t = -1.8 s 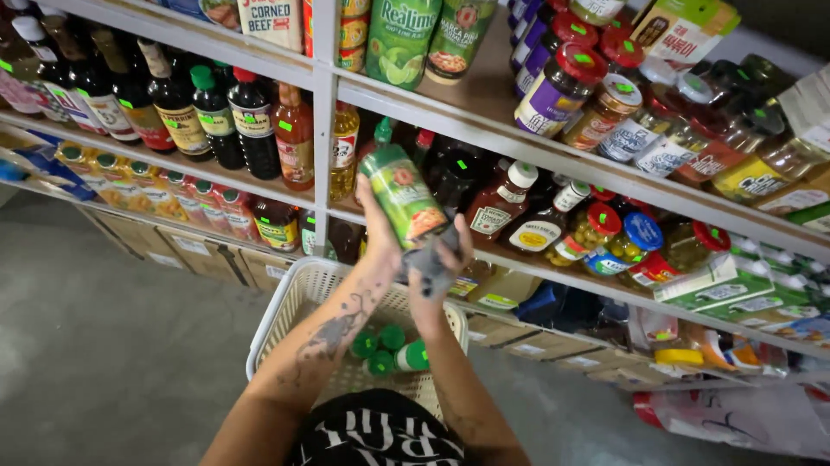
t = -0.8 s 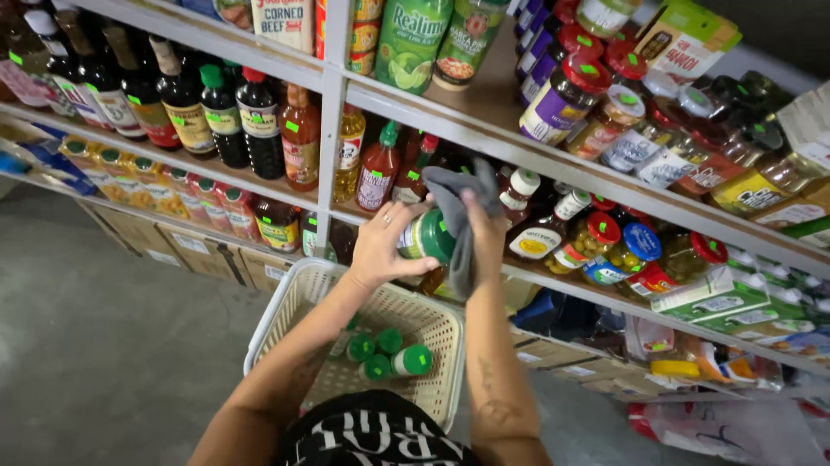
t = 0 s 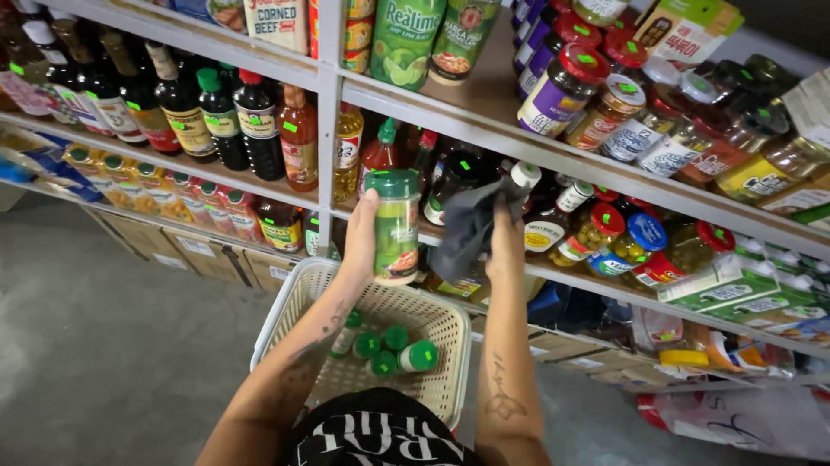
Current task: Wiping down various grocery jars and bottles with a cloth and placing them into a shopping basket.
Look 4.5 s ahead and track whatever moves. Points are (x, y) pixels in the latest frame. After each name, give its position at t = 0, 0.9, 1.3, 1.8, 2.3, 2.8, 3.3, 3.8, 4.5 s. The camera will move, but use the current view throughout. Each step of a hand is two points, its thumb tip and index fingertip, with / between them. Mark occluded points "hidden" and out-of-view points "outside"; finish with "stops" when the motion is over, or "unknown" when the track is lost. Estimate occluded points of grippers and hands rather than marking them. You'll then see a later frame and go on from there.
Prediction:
green-label Marca Piña parmesan jar: (394, 227) (379, 233) (376, 224) (416, 256) (412, 235) (436, 236) (428, 223) (419, 212) (424, 226)
grey cloth: (469, 227) (444, 251) (457, 235) (469, 233) (491, 250) (470, 238) (464, 251) (445, 216) (455, 263)
left hand: (370, 193)/(390, 197) (343, 187)/(402, 206) (336, 181)/(395, 194) (390, 202)/(446, 229) (392, 193)/(431, 207) (417, 211)/(436, 203) (396, 197)/(428, 196) (427, 210)/(424, 200) (411, 215)/(427, 203)
right hand: (501, 197)/(497, 190) (492, 243)/(477, 225) (509, 251)/(508, 247) (466, 248)/(479, 221) (517, 229)/(525, 221) (484, 204)/(457, 199) (474, 219)/(450, 194) (422, 233)/(455, 202) (466, 215)/(438, 207)

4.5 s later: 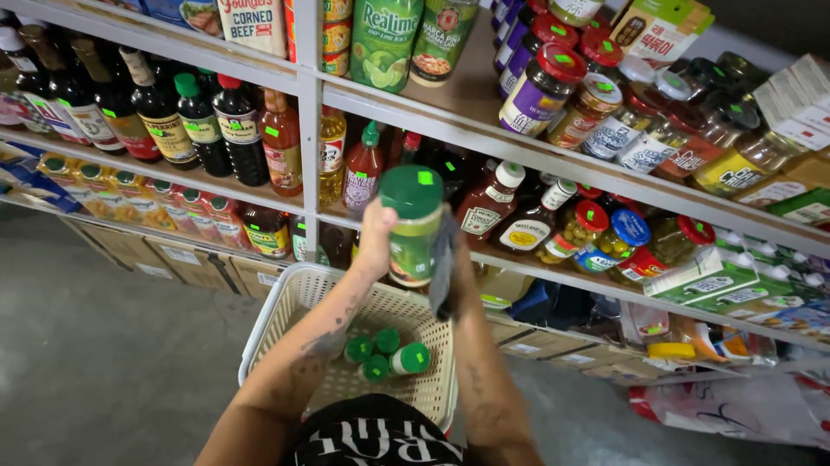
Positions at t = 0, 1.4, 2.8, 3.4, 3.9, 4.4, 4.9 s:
green-label Marca Piña parmesan jar: (411, 225) (412, 216) (456, 53) (446, 62) (447, 61) (441, 64) (447, 57)
grey cloth: (444, 261) (444, 256) (442, 138) (443, 147) (442, 145) (451, 144) (475, 106)
left hand: (398, 215)/(414, 203) (409, 212)/(415, 189) (435, 91)/(421, 28) (438, 91)/(405, 42) (439, 91)/(405, 53) (442, 101)/(403, 51) (478, 63)/(472, 7)
right hand: (452, 214)/(425, 207) (452, 198)/(431, 199) (428, 98)/(476, 57) (433, 108)/(472, 70) (437, 105)/(474, 71) (466, 101)/(478, 62) (474, 44)/(466, 27)

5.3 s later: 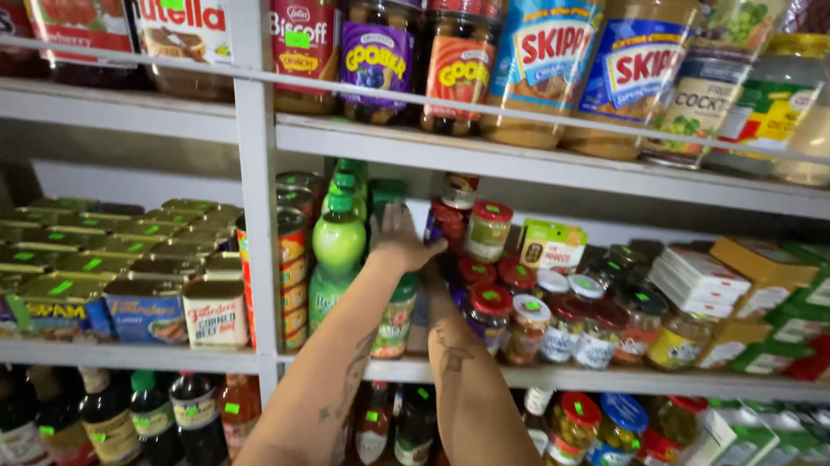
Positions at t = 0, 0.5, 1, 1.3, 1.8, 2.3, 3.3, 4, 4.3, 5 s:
green-label Marca Piña parmesan jar: (396, 317) (396, 317) (396, 317) (396, 317) (396, 317) (385, 307) hidden hidden (385, 356) (385, 356)
grey cloth: hidden hidden hidden hidden hidden (423, 385) outside outside outside outside
left hand: (446, 239)/(407, 200) (432, 252)/(408, 215) (434, 250)/(402, 213) (442, 251)/(408, 217) (428, 248)/(423, 235) (377, 339)/(352, 326) outside outside outside outside
right hand: (416, 227)/(409, 217) (412, 232)/(407, 225) (435, 256)/(434, 252) (391, 160)/(395, 163) (415, 194)/(424, 201) (395, 332)/(406, 297) outside outside outside (429, 442)/(417, 429)

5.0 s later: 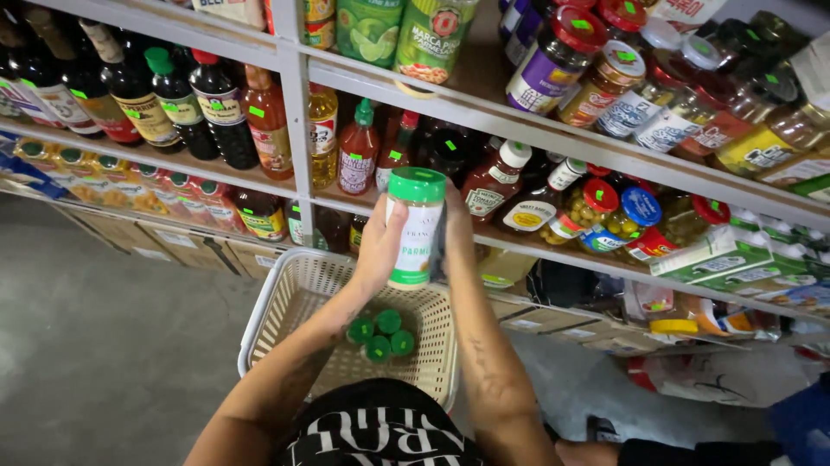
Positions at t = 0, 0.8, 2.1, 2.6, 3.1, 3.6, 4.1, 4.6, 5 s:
grey cloth: (444, 239) (421, 239) (416, 229) (421, 237) (416, 206) (419, 249) (446, 256) (465, 226) (420, 260)
white parmesan shaker with green lid: (414, 228) (408, 242) (402, 220) (402, 206) (401, 200) (414, 215) (399, 219) (430, 242) (416, 229)
left hand: (400, 205)/(409, 197) (413, 214)/(412, 195) (396, 197)/(401, 194) (410, 196)/(398, 190) (393, 193)/(409, 195) (411, 205)/(413, 187) (363, 188)/(409, 189) (407, 204)/(430, 202) (405, 201)/(415, 195)
right hand: (452, 184)/(441, 176) (461, 194)/(441, 181) (427, 225)/(440, 196) (424, 229)/(441, 208) (385, 233)/(419, 191) (435, 219)/(447, 195) (462, 233)/(460, 225) (470, 183)/(463, 162) (443, 225)/(460, 201)

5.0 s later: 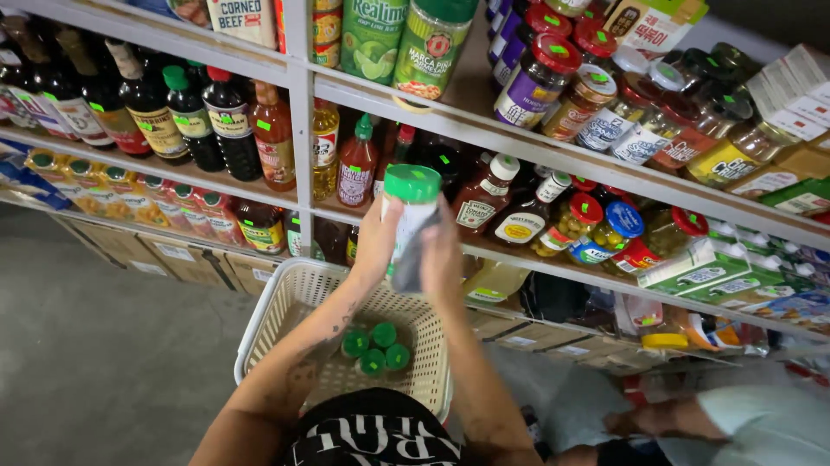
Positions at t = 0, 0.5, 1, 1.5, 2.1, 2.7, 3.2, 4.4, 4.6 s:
grey cloth: (412, 256) (449, 220) (449, 271) (478, 159) (469, 159) (469, 172) (471, 174) (484, 182) (476, 188)
white parmesan shaker with green lid: (409, 220) (416, 227) (449, 183) (518, 52) (497, 38) (502, 25) (498, 25) (488, 56) (488, 56)
left hand: (398, 200)/(407, 196) (437, 255)/(417, 206) (443, 210)/(432, 154) (492, 125)/(466, 53) (485, 116)/(455, 66) (501, 98)/(471, 51) (511, 84)/(472, 46) (516, 112)/(496, 68) (457, 218)/(454, 176)
right hand: (434, 223)/(450, 201) (460, 174)/(449, 181) (425, 238)/(472, 184) (491, 99)/(547, 69) (482, 95)/(515, 75) (497, 91)/(498, 80) (502, 81)/(497, 98) (508, 101)/(525, 88) (470, 166)/(491, 153)

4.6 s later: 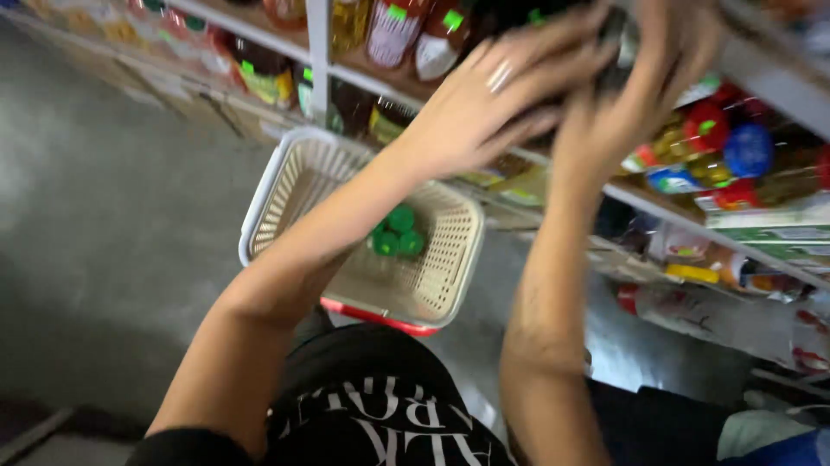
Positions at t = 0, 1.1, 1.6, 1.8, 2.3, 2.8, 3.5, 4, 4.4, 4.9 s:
grey cloth: (597, 71) (402, 260) (425, 178) (487, 139) (477, 167) (473, 156) (490, 167) (471, 186) (470, 161) (490, 171)
white parmesan shaker with green lid: (385, 242) (385, 229) (401, 161) (456, 162) (465, 165) (465, 148) (474, 154) (463, 119) (469, 141) (462, 129)
left hand: (554, 120)/(572, 44) (378, 250)/(385, 196) (440, 196)/(443, 152) (472, 202)/(469, 116) (478, 121)/(477, 94) (481, 96)/(483, 73) (467, 100)/(494, 85) (425, 46)/(474, 57) (476, 99)/(492, 80) (442, 72)/(480, 75)
right hand: (598, 28)/(649, 7) (382, 242)/(389, 205) (426, 161)/(443, 125) (518, 88)/(509, 88) (515, 146)/(552, 93) (504, 116)/(561, 55) (524, 101)/(496, 91) (493, 125)/(474, 104) (502, 109)/(527, 88) (529, 109)/(522, 68)

